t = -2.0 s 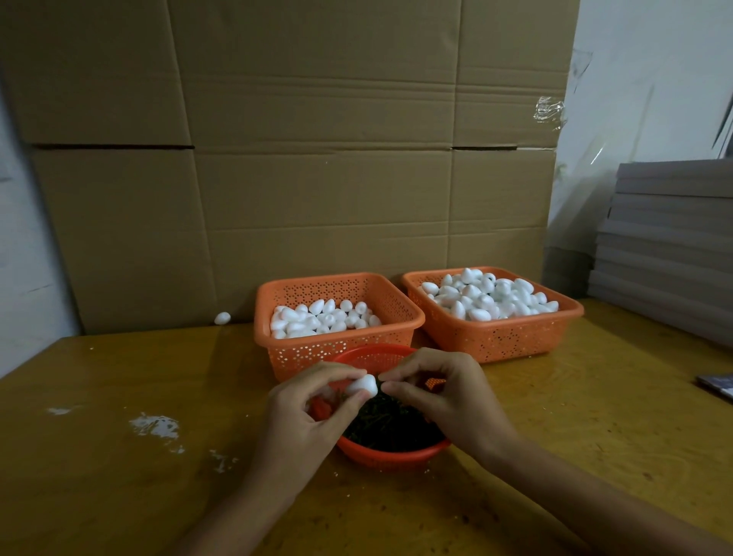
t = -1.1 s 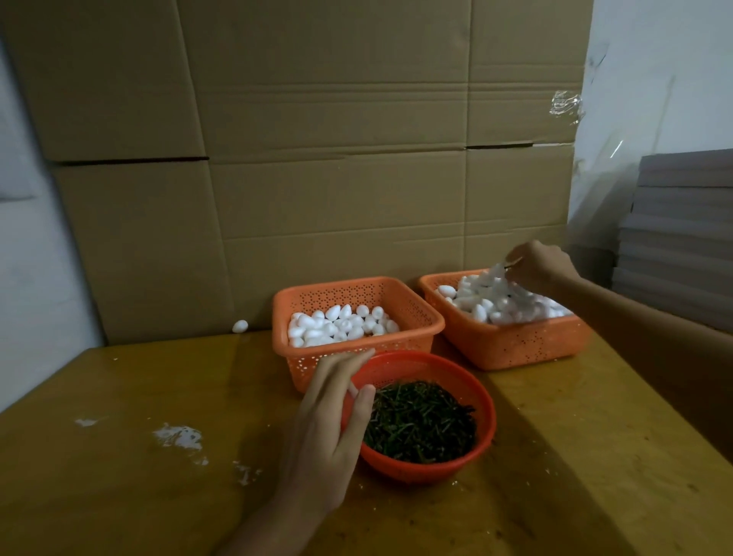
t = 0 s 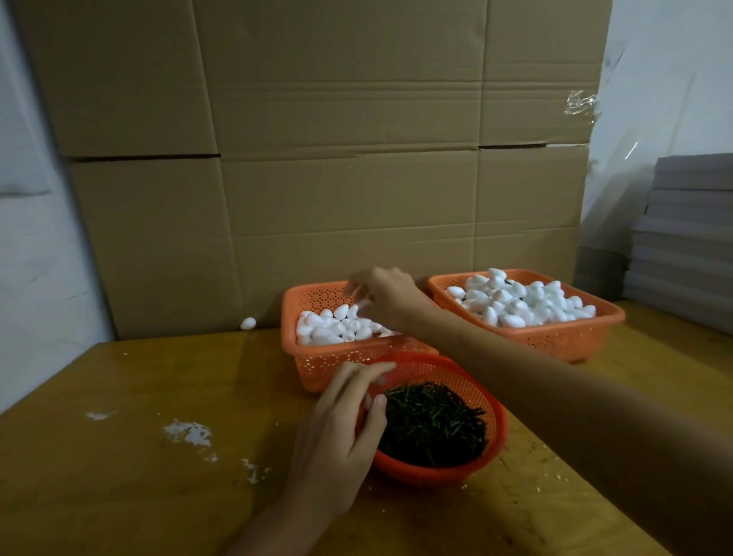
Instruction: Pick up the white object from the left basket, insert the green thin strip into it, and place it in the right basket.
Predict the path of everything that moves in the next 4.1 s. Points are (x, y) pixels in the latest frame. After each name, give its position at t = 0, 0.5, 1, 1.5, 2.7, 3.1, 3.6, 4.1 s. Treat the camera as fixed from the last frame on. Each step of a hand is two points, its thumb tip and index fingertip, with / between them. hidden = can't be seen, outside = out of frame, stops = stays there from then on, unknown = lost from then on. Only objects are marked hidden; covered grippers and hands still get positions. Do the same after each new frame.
white foam bud: hidden (378, 373) (383, 389) (381, 389) (380, 389) (379, 383) (374, 384) (381, 387)
left hand: (383, 392)/(396, 363) (388, 395)/(384, 356) (397, 393)/(393, 380) (391, 397)/(390, 383) (391, 396)/(390, 382) (386, 395)/(377, 380) (385, 393)/(378, 378) (390, 395)/(384, 381)
right hand: (364, 312)/(349, 296) (380, 379)/(388, 356) (408, 435)/(397, 424) (406, 414)/(405, 409) (411, 410)/(394, 403) (415, 385)/(410, 373) (417, 379)/(416, 379) (415, 381)/(406, 377)

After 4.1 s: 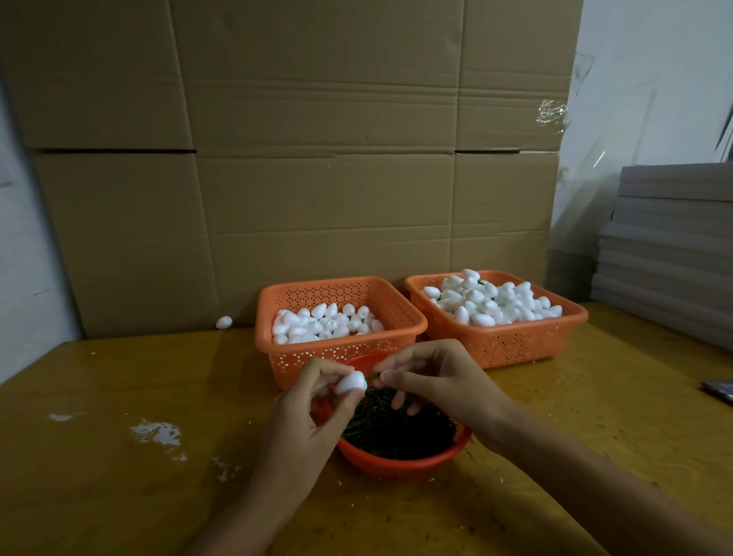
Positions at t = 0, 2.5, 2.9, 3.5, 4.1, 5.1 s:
white foam bud: hidden hidden (361, 317) (359, 386) (345, 380) (338, 372)
left hand: (360, 391)/(355, 377) (358, 393)/(366, 386) (363, 398)/(352, 348) (370, 403)/(370, 365) (357, 388)/(356, 381) (346, 379)/(349, 375)
right hand: (385, 377)/(377, 373) (355, 329)/(346, 323) (355, 326)/(348, 295) (355, 382)/(377, 373) (374, 430)/(363, 423) (371, 400)/(373, 367)

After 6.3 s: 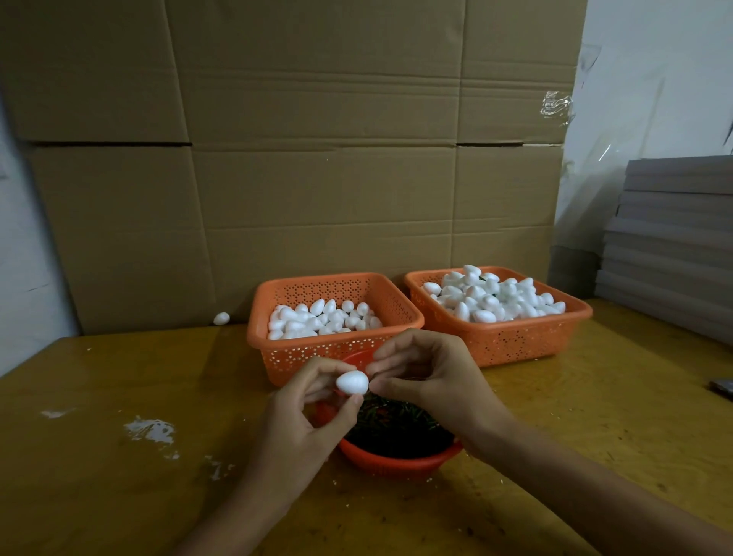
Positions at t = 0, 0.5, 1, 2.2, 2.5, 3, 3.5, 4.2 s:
white foam bud: (353, 383) (355, 385) (348, 375) (363, 370) (441, 260) hidden hidden hidden
left hand: (363, 394)/(357, 372) (368, 404)/(357, 375) (357, 383)/(353, 366) (365, 402)/(362, 348) (372, 404)/(368, 357) (375, 401)/(382, 406) (379, 397)/(382, 404) (363, 391)/(323, 322)
right hand: (376, 389)/(379, 360) (376, 382)/(376, 358) (373, 399)/(365, 351) (370, 392)/(380, 345) (438, 288)/(458, 259) (485, 256)/(473, 249) (356, 327)/(355, 323) (354, 327)/(368, 314)

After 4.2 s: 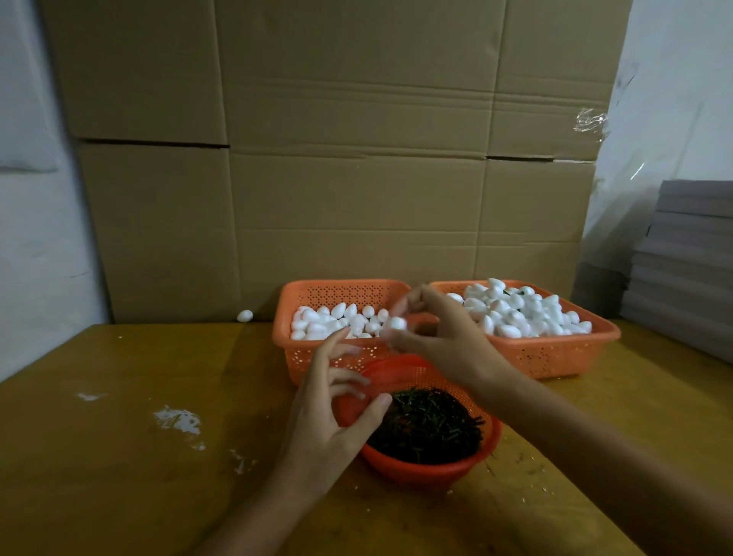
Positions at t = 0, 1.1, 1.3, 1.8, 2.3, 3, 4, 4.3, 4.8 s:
white foam bud: (395, 326) (378, 380) (373, 379) (379, 393) (385, 400) (385, 398) (376, 385) (383, 397) (393, 368)
thin green strip: hidden (396, 403) (392, 393) (397, 392) (403, 391) (431, 361) (398, 393) (401, 399) (409, 375)
left hand: (389, 398)/(352, 327) (374, 384)/(381, 366) (370, 384)/(381, 367) (378, 392)/(391, 373) (387, 402)/(397, 382) (385, 402)/(398, 383) (375, 387)/(388, 370) (384, 406)/(397, 382) (394, 410)/(376, 335)
right hand: (382, 334)/(396, 322) (398, 414)/(400, 405) (400, 398)/(397, 397) (413, 386)/(428, 413) (406, 380)/(406, 394) (435, 346)/(439, 355) (409, 392)/(420, 373) (403, 399)/(420, 389) (415, 372)/(431, 367)

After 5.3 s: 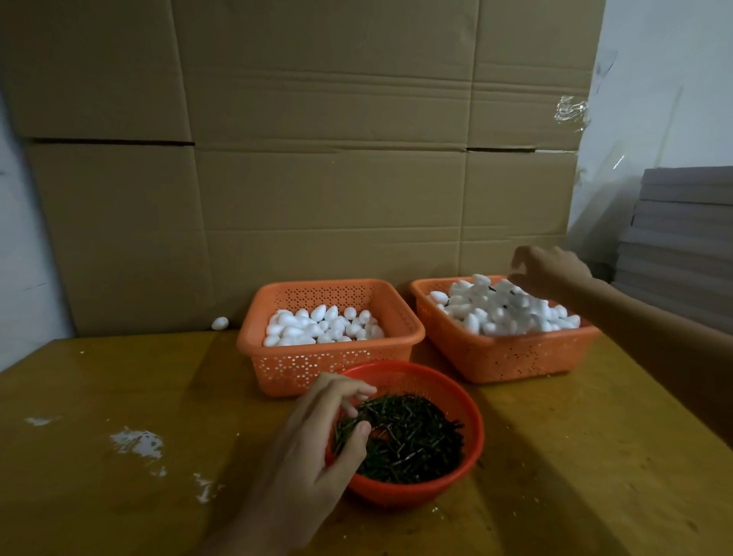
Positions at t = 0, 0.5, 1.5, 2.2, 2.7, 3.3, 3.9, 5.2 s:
white foam bud: hidden hidden (351, 393) (334, 386) (337, 392) (352, 400) (358, 401) (481, 258)
thin green strip: hidden hidden hidden (367, 403) (371, 388) (374, 393) (379, 402) (492, 261)
left hand: (368, 420)/(380, 396) (366, 424)/(381, 408) (347, 398)/(360, 376) (328, 383)/(345, 375) (341, 403)/(350, 377) (351, 399)/(363, 379) (356, 408)/(364, 385) (364, 421)/(350, 392)
right hand: (512, 276)/(520, 269) (344, 347)/(340, 343) (367, 391)/(371, 364) (374, 408)/(376, 407) (386, 384)/(378, 381) (387, 387)/(384, 384) (387, 401)/(389, 388) (497, 262)/(499, 262)

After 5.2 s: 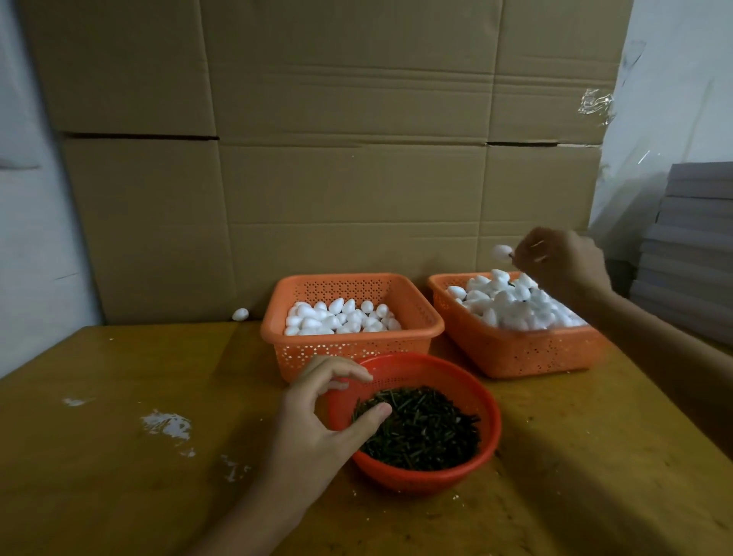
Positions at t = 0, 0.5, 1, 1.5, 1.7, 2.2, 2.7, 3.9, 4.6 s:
white foam bud: hidden hidden hidden (377, 365) (368, 406) (371, 399) (367, 391) (370, 394) (365, 386)
left hand: (389, 408)/(374, 380) (383, 396)/(369, 386) (366, 387)/(363, 387) (390, 406)/(375, 340) (391, 405)/(389, 379) (380, 395)/(378, 395) (378, 395)/(378, 383) stops
right hand: (518, 257)/(520, 256) (361, 277)/(359, 278) (321, 331)/(309, 323) (356, 368)/(384, 359) (367, 386)/(371, 387) (402, 435)/(393, 417) (404, 432)/(399, 416) (419, 412)/(392, 403) (402, 389)/(394, 383)

